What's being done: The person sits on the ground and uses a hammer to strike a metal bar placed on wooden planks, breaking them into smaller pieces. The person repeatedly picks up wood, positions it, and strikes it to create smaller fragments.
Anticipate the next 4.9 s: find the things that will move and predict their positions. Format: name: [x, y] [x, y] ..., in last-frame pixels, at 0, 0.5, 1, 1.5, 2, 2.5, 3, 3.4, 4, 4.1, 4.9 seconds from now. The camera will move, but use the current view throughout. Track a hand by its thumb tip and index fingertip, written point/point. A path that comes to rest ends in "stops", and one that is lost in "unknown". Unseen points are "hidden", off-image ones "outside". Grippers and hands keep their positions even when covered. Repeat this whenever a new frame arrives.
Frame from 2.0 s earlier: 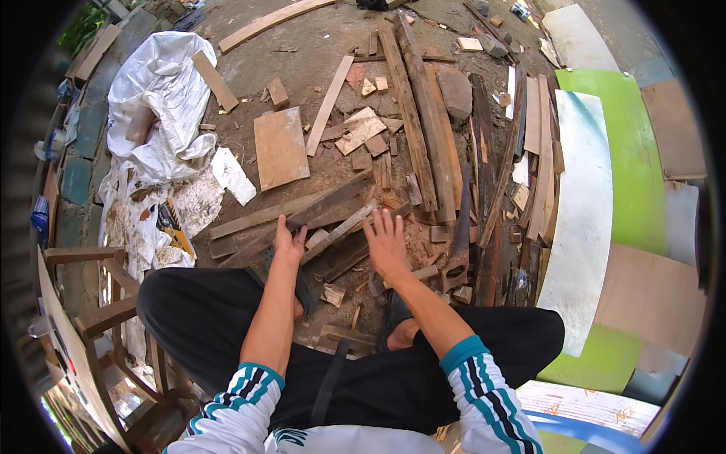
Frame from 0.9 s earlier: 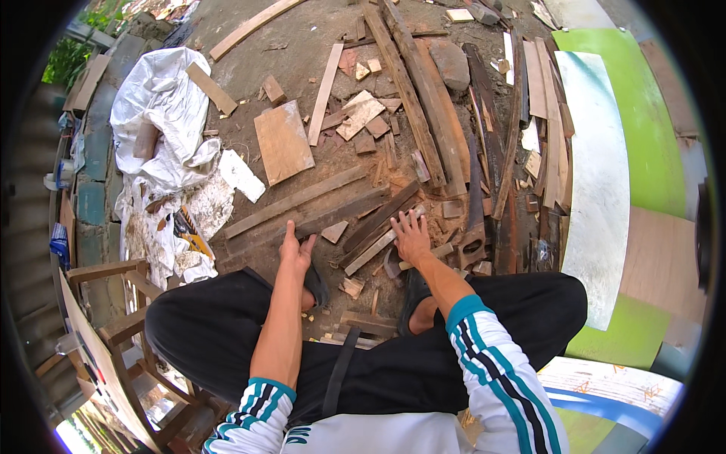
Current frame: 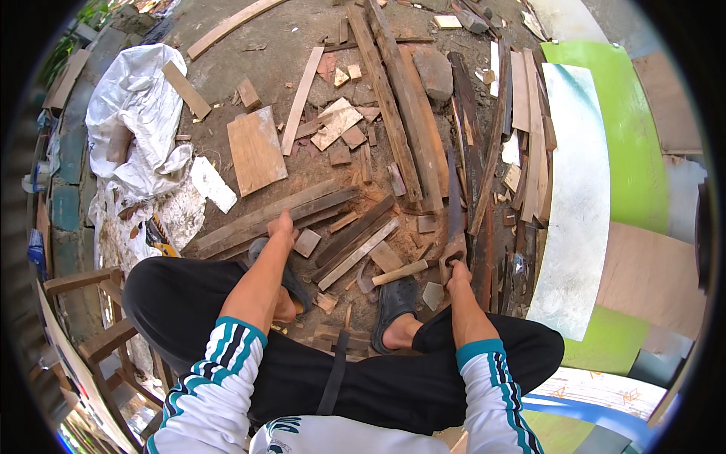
hand saw with wooden handle: [455, 216] [483, 226] [479, 304] [449, 281] [421, 275] [391, 276] [374, 263] [362, 245] [360, 235] [362, 235] [359, 228]
long dark wooden plank: [278, 222] [281, 213] [289, 210] [280, 207] [278, 209] [265, 213] [283, 206] stops
left hand: [286, 208]/[277, 220] [317, 216]/[307, 198] [318, 204]/[319, 192] [314, 198]/[317, 182] [317, 216]/[311, 189] [311, 216]/[301, 193] [327, 190]/[317, 179] [334, 185]/[325, 180] stops
right hand: [451, 260]/[458, 266] [495, 261]/[497, 260] [493, 378]/[491, 380] [472, 353]/[469, 358] [445, 338]/[442, 344] [402, 332]/[406, 338] [385, 330]/[397, 337] [371, 304]/[383, 308] [368, 296]/[381, 268] [372, 295]/[382, 270] [376, 293]/[381, 263]

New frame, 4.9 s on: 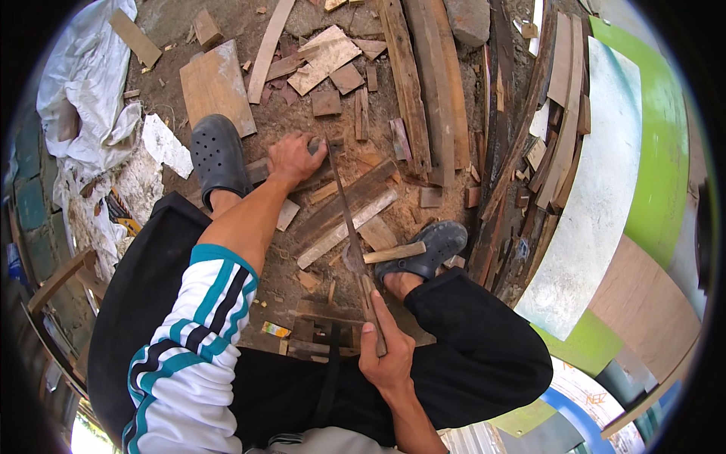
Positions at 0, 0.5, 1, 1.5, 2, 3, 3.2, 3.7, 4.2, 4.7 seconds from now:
hand saw with wooden handle: [353, 241] [356, 232] [355, 245] [353, 236] [347, 223] [361, 243] [347, 216] [354, 239] [349, 227] [350, 224]
right hand: [369, 321]/[378, 286] [368, 299]/[376, 266] [369, 315]/[378, 281] [361, 292]/[371, 259] [358, 286]/[364, 260] [372, 293]/[379, 270] [362, 275]/[369, 253] [369, 297]/[375, 275] [364, 282]/[372, 259] [369, 289]/[375, 266]

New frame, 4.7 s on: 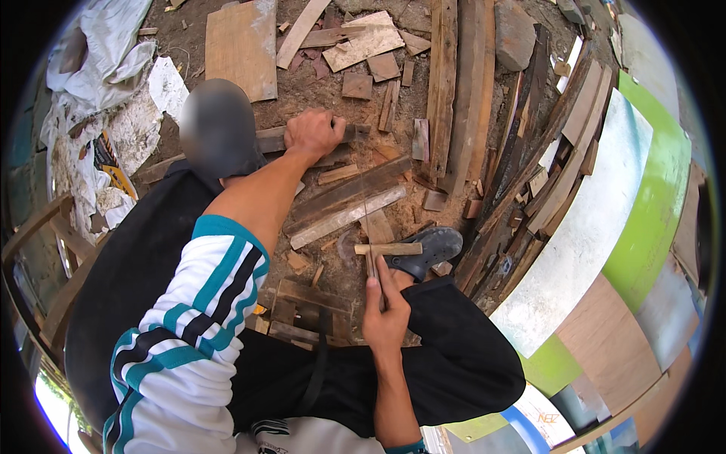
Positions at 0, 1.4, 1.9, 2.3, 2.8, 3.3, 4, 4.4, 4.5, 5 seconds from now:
hand saw with wooden handle: [365, 216] [371, 242] [420, 265] [485, 291] [469, 271] [440, 275] [378, 249] [374, 236] [370, 237] [371, 245]
left hand: [341, 119]/[329, 121] [326, 166]/[318, 124] [338, 126]/[328, 112] [375, 123]/[360, 111] [377, 122]/[358, 120] [340, 79]/[337, 92] [351, 131]/[317, 102] stops
right hand: [374, 284]/[382, 262] [375, 290]/[384, 267] [425, 325]/[432, 296] [489, 349]/[493, 323] [481, 337]/[481, 309] [451, 335]/[455, 305] [381, 317]/[396, 283] [371, 319]/[396, 277] [364, 330]/[387, 288] [371, 317]/[390, 280]

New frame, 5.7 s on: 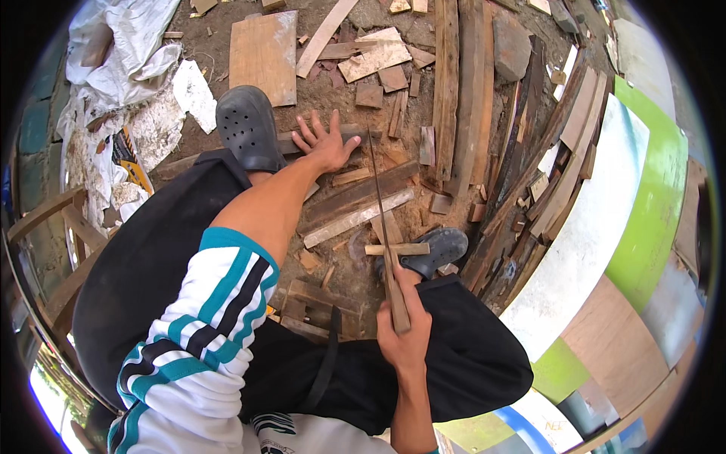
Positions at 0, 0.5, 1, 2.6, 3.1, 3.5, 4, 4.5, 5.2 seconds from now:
hand saw with wooden handle: [385, 229] [380, 222] [380, 217] [380, 210] [382, 232] [383, 231] [376, 202] [382, 224] [375, 201]
right hand: [384, 293]/[396, 253] [381, 299]/[391, 263] [380, 283]/[388, 250] [381, 279]/[387, 248] [384, 316]/[394, 286] [384, 303]/[394, 269] [375, 270]/[386, 236] [382, 299]/[393, 266] [376, 285]/[387, 253]

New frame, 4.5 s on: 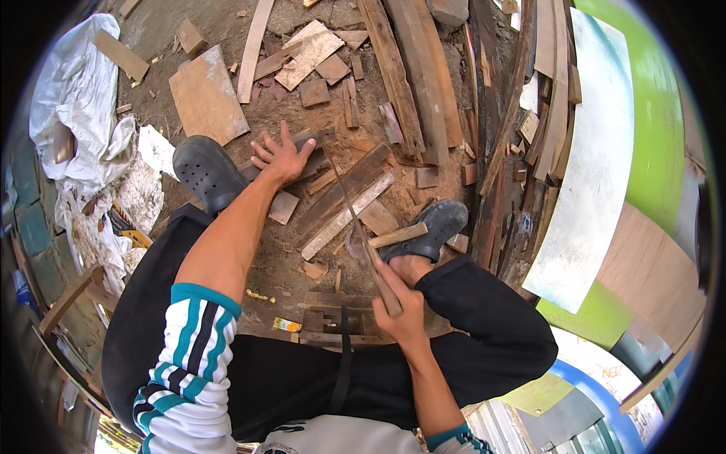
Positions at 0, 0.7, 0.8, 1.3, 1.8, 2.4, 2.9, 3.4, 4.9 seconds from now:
hand saw with wooden handle: [356, 221] [344, 199] [358, 231] [343, 198] [354, 221] [358, 222] [357, 223] [354, 212] [345, 218]
right hand: [380, 296]/[379, 260] [371, 282]/[371, 248] [381, 301]/[381, 269] [368, 277]/[366, 240] [375, 287]/[376, 254] [379, 297]/[381, 266] [378, 297]/[378, 268] [377, 282]/[378, 251] [359, 268]/[361, 230]

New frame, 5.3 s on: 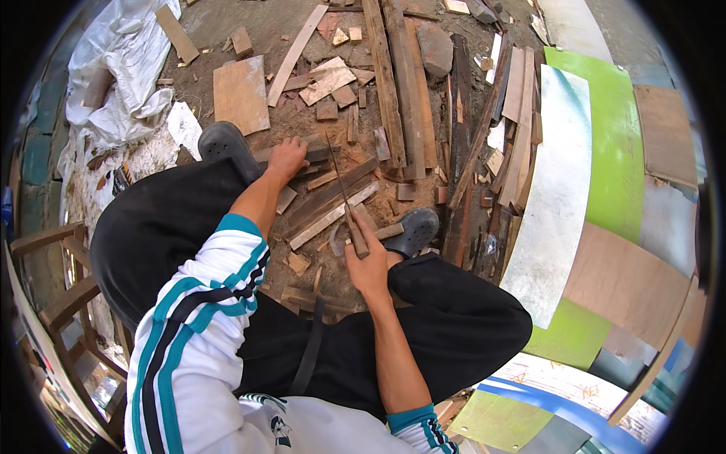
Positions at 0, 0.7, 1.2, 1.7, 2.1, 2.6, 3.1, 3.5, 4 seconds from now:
left hand: [306, 165]/[303, 147] [309, 165]/[305, 145] [316, 159]/[310, 134] [316, 160]/[311, 136] [311, 167]/[297, 141] [312, 171]/[295, 139] [315, 174]/[292, 138] unknown
right hand: [350, 245]/[355, 214] [352, 245]/[358, 213] [350, 238]/[356, 203] [369, 266]/[373, 231] [361, 259]/[366, 223] [355, 249]/[359, 216] [358, 265]/[362, 230] [353, 248]/[358, 215] [361, 269]/[368, 235]

